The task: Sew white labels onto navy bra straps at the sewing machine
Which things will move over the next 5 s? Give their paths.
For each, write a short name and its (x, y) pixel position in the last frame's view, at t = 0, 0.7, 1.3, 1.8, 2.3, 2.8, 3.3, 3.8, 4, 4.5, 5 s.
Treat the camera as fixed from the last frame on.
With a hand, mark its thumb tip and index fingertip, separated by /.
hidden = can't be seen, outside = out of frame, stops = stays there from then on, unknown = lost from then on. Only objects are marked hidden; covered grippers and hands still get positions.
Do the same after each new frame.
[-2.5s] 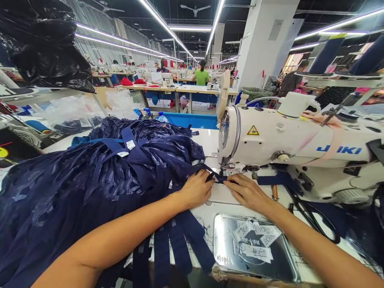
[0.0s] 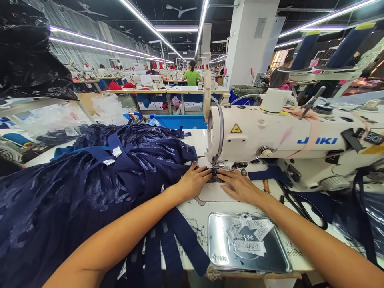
navy bra strap with white label: (214, 174) (220, 176) (219, 177) (219, 177) (217, 176) (218, 175) (204, 156) (200, 153) (194, 158) (191, 185) (190, 182)
left hand: (204, 181)/(212, 176) (206, 176)/(211, 170) (206, 176)/(211, 170) (207, 176)/(211, 170) (208, 173)/(210, 170) (207, 172)/(209, 167) (200, 159)/(200, 155) (194, 159)/(194, 160) (191, 166)/(190, 166) (191, 193)/(186, 200) (192, 201)/(185, 203)
right hand: (223, 185)/(217, 176) (236, 187)/(228, 187) (231, 187)/(227, 191) (231, 188)/(227, 192) (231, 187)/(225, 190) (231, 181)/(225, 182) (238, 175)/(228, 173) (246, 181)/(249, 182) (246, 185)/(247, 187) (214, 189)/(221, 195) (209, 192)/(210, 197)

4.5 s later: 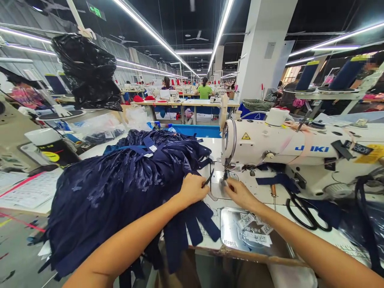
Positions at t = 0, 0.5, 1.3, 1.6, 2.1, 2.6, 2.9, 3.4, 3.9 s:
right hand: (227, 185)/(232, 190) (223, 183)/(224, 189) (209, 176)/(215, 185) (210, 176)/(216, 184) (211, 175)/(216, 184) stops

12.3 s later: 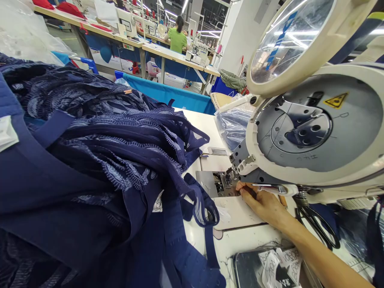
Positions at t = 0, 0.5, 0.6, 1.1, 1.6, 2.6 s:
right hand: (243, 191)/(237, 193) (244, 189)/(236, 192) (245, 189)/(237, 191) (269, 200)/(260, 198) outside outside

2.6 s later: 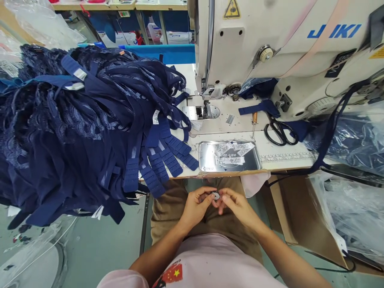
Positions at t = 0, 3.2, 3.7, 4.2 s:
large black-handled scissors: (278, 130) (278, 130) (290, 132) (284, 237)
small metal bobbin case: (215, 196) hidden (221, 212) (226, 219)
right hand: (221, 197)/(218, 201) (272, 137)/(270, 135) (288, 127)/(285, 136) (272, 242)/(282, 240)

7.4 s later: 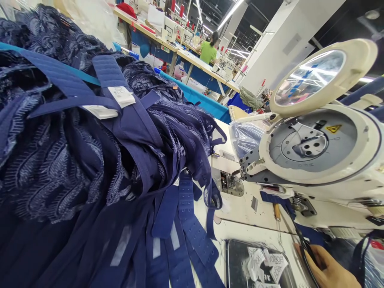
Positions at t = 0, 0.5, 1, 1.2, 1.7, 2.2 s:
large black-handled scissors: (306, 252) (310, 251) (315, 250) (313, 250) (309, 246) (309, 245)

